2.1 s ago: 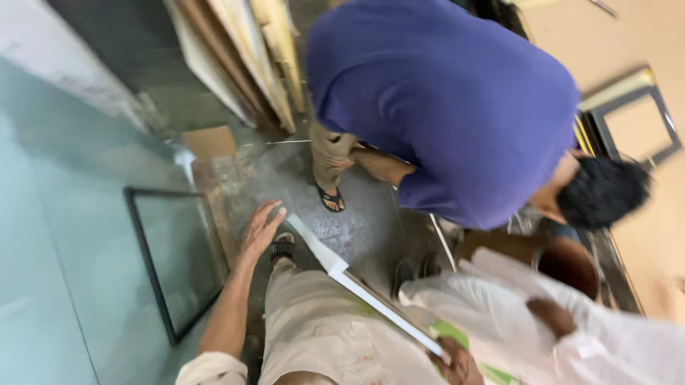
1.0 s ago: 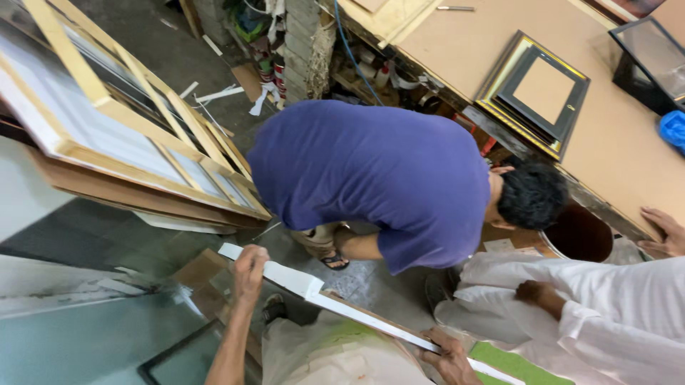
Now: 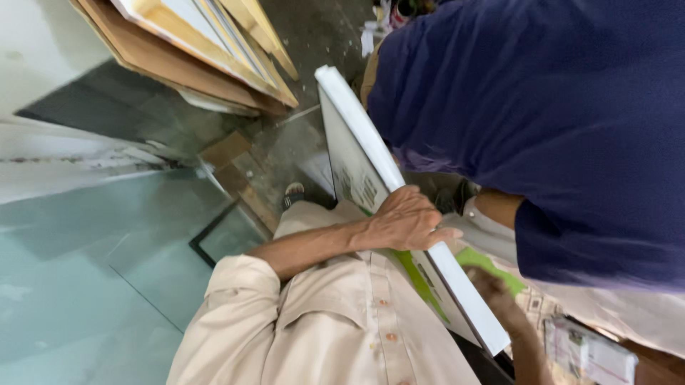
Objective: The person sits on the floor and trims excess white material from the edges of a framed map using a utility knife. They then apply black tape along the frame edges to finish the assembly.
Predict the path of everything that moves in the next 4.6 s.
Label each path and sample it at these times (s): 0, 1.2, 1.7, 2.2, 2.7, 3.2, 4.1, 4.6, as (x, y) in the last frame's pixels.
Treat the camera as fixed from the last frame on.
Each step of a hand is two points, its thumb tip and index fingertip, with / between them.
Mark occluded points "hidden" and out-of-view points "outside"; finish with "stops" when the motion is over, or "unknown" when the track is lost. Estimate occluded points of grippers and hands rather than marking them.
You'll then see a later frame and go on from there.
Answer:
framed print with white edges: (398, 214) (379, 0) outside outside outside outside outside outside
left hand: (455, 238)/(412, 234) (319, 101)/(315, 92) (325, 14)/(324, 14) outside outside outside outside outside
right hand: (465, 279)/(458, 274) (405, 122)/(414, 97) outside outside outside outside unknown

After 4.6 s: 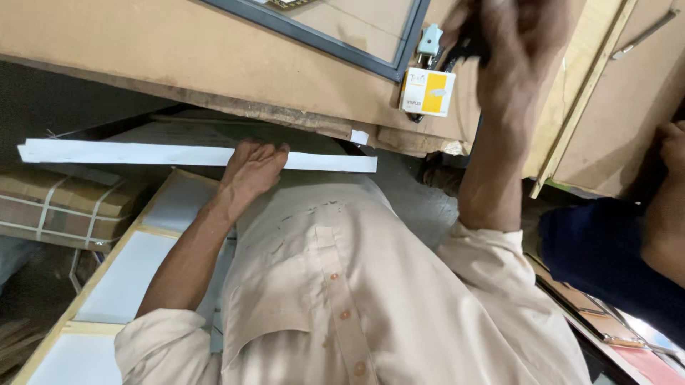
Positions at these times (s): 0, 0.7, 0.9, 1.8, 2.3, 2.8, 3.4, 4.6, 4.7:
framed print with white edges: (201, 153) (214, 178) (223, 174) (155, 175) (143, 174) (166, 164) (175, 157) (174, 155) (181, 158)
black utility knife: (471, 37) (416, 181) (377, 173) (81, 167) (86, 138) (96, 134) (139, 141) (164, 138) (175, 140)
left hand: (278, 162)/(278, 153) (254, 182)/(257, 159) (147, 175)/(113, 132) (44, 158)/(74, 149) (19, 149)/(75, 142) (49, 140)/(89, 127) (49, 139)/(99, 125) (114, 121)/(107, 132) (112, 119)/(106, 131)
right hand: outside (415, 192)/(411, 166) (375, 196)/(368, 173) (95, 187)/(41, 173) (90, 159)/(52, 130) (108, 150)/(60, 132) (154, 156)/(110, 135) (179, 150)/(139, 131) (186, 153)/(150, 132)

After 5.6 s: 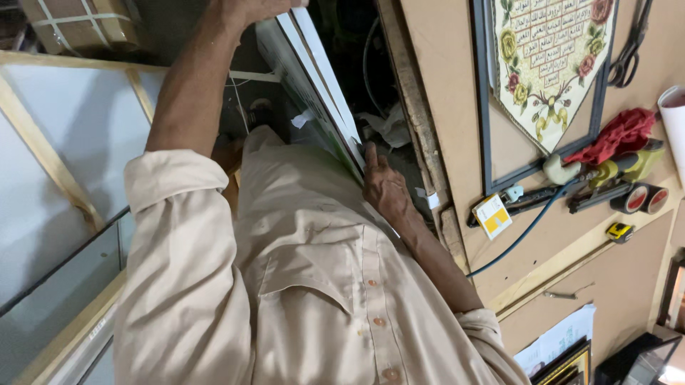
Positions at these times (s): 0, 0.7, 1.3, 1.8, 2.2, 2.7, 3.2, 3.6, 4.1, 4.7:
framed print with white edges: (326, 96) (333, 130) (346, 147) (359, 166) (360, 168) (360, 167) (345, 140) (309, 77) (301, 69) (302, 54)
black utility knife: (362, 152) (362, 163) (383, 207) (397, 228) (404, 236) (405, 243) (403, 233) (367, 170) (349, 133) (351, 115)
left hand: outside/(293, 5) (350, 127)/(346, 120) (344, 114)/(343, 107) (383, 187)/(379, 172) (396, 208)/(383, 199) (396, 209)/(378, 201) (377, 164)/(366, 154) (363, 115)/(333, 110) (354, 84)/(330, 76) (358, 60)/(335, 51)
right hand: (371, 174)/(375, 141) (369, 187)/(372, 154) (388, 224)/(393, 198) (405, 247)/(406, 219) (411, 256)/(414, 227) (421, 265)/(415, 235) (398, 243)/(403, 222) (361, 180)/(369, 159) (345, 144)/(350, 120) (346, 126)/(353, 103)

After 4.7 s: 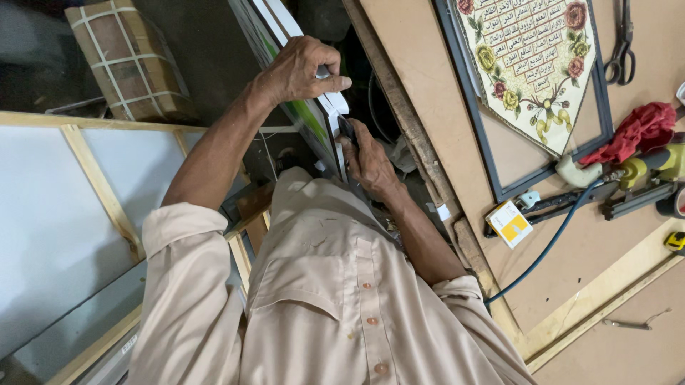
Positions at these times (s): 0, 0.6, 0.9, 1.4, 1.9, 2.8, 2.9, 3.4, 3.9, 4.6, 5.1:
framed print with white edges: (300, 86) (297, 79) (294, 76) (292, 70) (288, 60) (273, 28) (275, 27) (289, 34) (297, 32) (275, 21) (304, 68)
black utility knife: (346, 130) (344, 126) (339, 121) (339, 114) (343, 123) (364, 66) (360, 52) (360, 95) (363, 91) (359, 87) (399, 171)
white edge strip: hidden hidden hidden hidden hidden hidden hidden hidden hidden (336, 13) outside
left hand: (347, 85)/(328, 81) (344, 80)/(325, 75) (341, 76)/(323, 72) (340, 69)/(321, 66) (339, 63)/(317, 60) (338, 57)/(319, 54) (340, 60)/(323, 57) (352, 75)/(336, 69) (359, 79)/(345, 71) (355, 12)/(344, 24) outside
right hand: (342, 140)/(346, 119) (339, 136)/(345, 117) (335, 130)/(338, 115) (334, 126)/(337, 111) (339, 130)/(348, 110) (341, 67)/(349, 66) (344, 59)/(351, 55) (367, 114)/(372, 84) (404, 112)/(391, 117) (331, 104)/(354, 84) (376, 176)/(392, 160)

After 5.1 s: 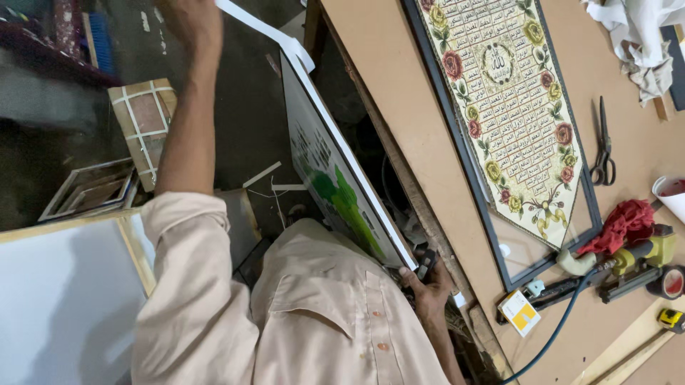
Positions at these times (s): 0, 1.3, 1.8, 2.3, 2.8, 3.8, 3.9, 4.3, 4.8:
framed print with white edges: (340, 171) (338, 212) (340, 208) (336, 199) (337, 196) (334, 194) (333, 193) (329, 191) (335, 191)
black utility knife: (425, 264) (387, 262) (346, 184) (323, 153) (324, 149) (332, 157) (333, 164) (349, 183) (338, 161)
left hand: (252, 12)/outside (309, 142)/(303, 143) (317, 136)/(310, 139) (329, 141)/(327, 140) (333, 141)/(328, 142) (330, 141)/(326, 141) (330, 141)/(325, 142) (333, 124)/(332, 127) (333, 127)/(329, 143)
right hand: (405, 268)/(418, 253) (377, 274)/(388, 254) (347, 200)/(353, 174) (325, 167)/(325, 139) (330, 164)/(325, 136) (346, 182)/(338, 154) (350, 187)/(341, 162) (337, 197)/(348, 179) (340, 177)/(343, 151)

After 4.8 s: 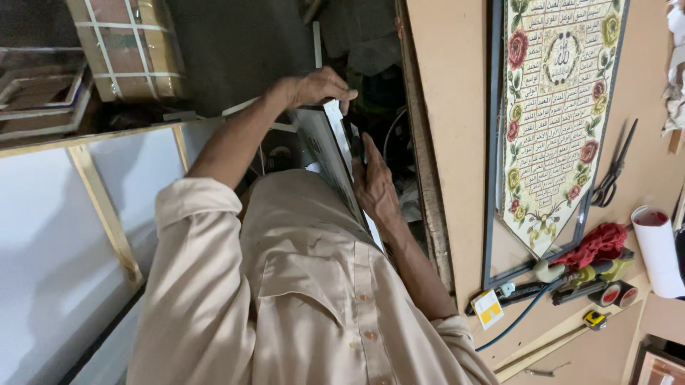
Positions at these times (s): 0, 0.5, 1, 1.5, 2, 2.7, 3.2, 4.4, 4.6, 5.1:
framed print with white edges: (340, 169) (342, 172) (341, 165) (346, 166) (348, 165) (352, 150) (350, 148) (322, 84) (321, 76) (315, 94)
black utility knife: (359, 144) (343, 121) (348, 122) (373, 176) (377, 178) (366, 114) (364, 118) (411, 204) (413, 210) (399, 212)
left hand: (356, 96)/(344, 111) (345, 77)/(337, 103) (342, 67)/(328, 100) (355, 83)/(352, 94) (360, 97)/(351, 94) (368, 94)/(360, 92) (370, 94)/(359, 94) (315, 112)/(328, 97) (321, 117)/(322, 91) (338, 139)/(326, 124)
right hand: (356, 163)/(367, 134) (347, 140)/(348, 111) (361, 150)/(357, 125) (360, 189)/(374, 177) (370, 189)/(380, 175) (365, 125)/(372, 108) (372, 133)/(375, 117) (388, 209)/(414, 191) (391, 220)/(413, 201) (385, 218)/(394, 210)

